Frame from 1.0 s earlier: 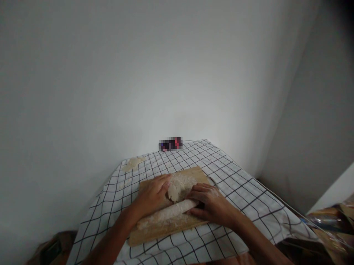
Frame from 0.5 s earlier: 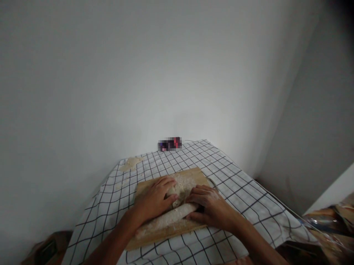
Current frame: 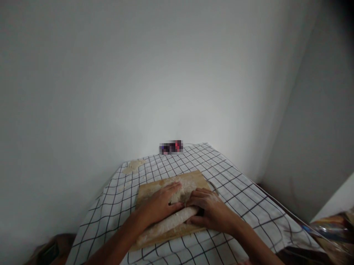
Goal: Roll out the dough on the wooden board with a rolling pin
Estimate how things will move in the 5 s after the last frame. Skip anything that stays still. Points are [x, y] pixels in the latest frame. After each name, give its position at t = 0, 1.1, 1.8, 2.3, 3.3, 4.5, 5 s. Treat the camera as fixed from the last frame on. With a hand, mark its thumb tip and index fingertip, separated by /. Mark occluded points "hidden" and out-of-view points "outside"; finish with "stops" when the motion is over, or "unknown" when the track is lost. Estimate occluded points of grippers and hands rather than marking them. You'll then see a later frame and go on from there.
left hand: [183, 206]/[183, 184] [176, 188]/[179, 183] [180, 184]/[179, 188] [177, 187]/[181, 184] [179, 189]/[180, 190] [180, 198]/[180, 188] [179, 195]/[175, 190]

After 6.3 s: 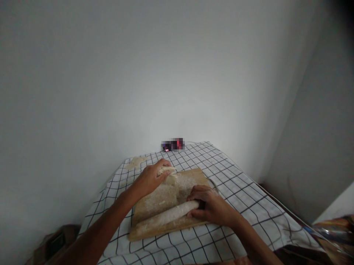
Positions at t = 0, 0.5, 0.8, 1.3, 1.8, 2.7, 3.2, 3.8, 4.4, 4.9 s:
wooden rolling pin: [169, 216] [168, 214] [169, 218] [185, 172] [185, 172] [187, 169] [193, 164] [192, 164] [178, 178] [173, 188]
lump of pale dough: [167, 172] [176, 194] [173, 198] [174, 193] [173, 196] [175, 195] [176, 198] [176, 199] [170, 196] [170, 196]
left hand: [170, 172]/[172, 166] [171, 195]/[180, 190] [166, 209]/[172, 193] [156, 189]/[165, 188] [170, 188]/[171, 182] [179, 192]/[178, 178] [172, 193]/[176, 195] [172, 198]/[181, 188] [139, 170]/[146, 161] [161, 182]/[163, 174]
right hand: [186, 216]/[187, 206] [186, 216]/[187, 206] [187, 217]/[187, 208] [195, 185]/[193, 184] [195, 185]/[194, 185] [196, 183]/[196, 184] [199, 180]/[200, 183] [199, 180]/[199, 184] [187, 187]/[194, 189] [178, 179]/[180, 179]

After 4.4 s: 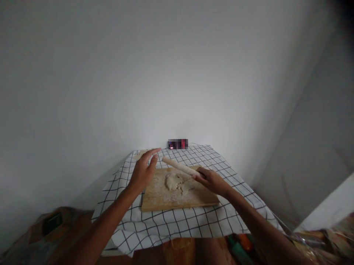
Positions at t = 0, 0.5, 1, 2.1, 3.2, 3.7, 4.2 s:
wooden rolling pin: [184, 169] [177, 178] [177, 176] [175, 177] stops
left hand: [157, 156]/[161, 151] [167, 171]/[168, 166] [168, 163]/[170, 162] [165, 164]/[166, 161] [166, 169]/[166, 163] unknown
right hand: [192, 176]/[196, 179] [183, 170]/[183, 172] [184, 164]/[184, 166] [183, 166]/[182, 166] [185, 167]/[183, 169] [182, 162]/[182, 165] [180, 171]/[182, 172]

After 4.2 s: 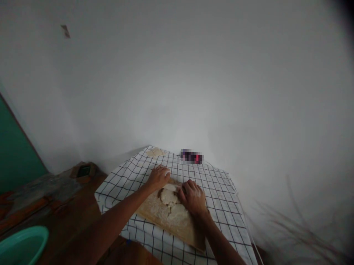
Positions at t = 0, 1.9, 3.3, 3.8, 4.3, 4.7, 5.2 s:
wooden rolling pin: [173, 188] [201, 171] [192, 183] [209, 192] [209, 192] [203, 186] [166, 194]
right hand: [180, 187]/[182, 188] [197, 176]/[197, 187] [184, 191]/[178, 195] [202, 194]/[197, 198] [201, 196]/[195, 200] [195, 195]/[197, 204] [171, 188]/[177, 190]

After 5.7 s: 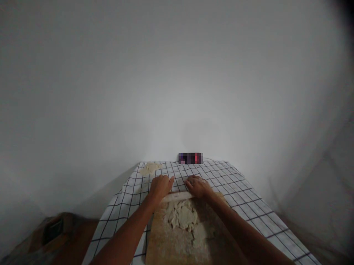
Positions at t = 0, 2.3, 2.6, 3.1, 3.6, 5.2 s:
wooden rolling pin: [178, 196] [182, 200] [183, 207] [180, 194] [181, 201] [182, 202]
right hand: [186, 180]/[187, 185] [191, 189]/[190, 184] [193, 199]/[190, 198] [190, 181]/[189, 185] [192, 192]/[191, 189] [194, 196]/[192, 195]

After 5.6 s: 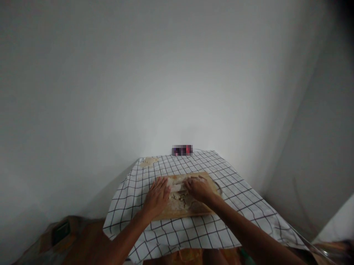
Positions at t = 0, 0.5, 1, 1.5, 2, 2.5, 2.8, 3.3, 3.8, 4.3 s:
wooden rolling pin: [177, 188] [176, 180] [177, 180] [177, 185] [178, 190] [179, 191] [180, 190] [180, 191] [181, 203] [186, 200]
left hand: [167, 188]/[169, 180] [168, 172]/[168, 168] unknown
right hand: [185, 180]/[186, 185] [182, 168]/[182, 169] [183, 169]/[183, 170] [185, 179]/[184, 183] [189, 182]/[188, 182] [189, 183]/[188, 187] [190, 181]/[187, 183] [190, 183]/[188, 185] [193, 205]/[188, 199] [198, 192]/[194, 187]

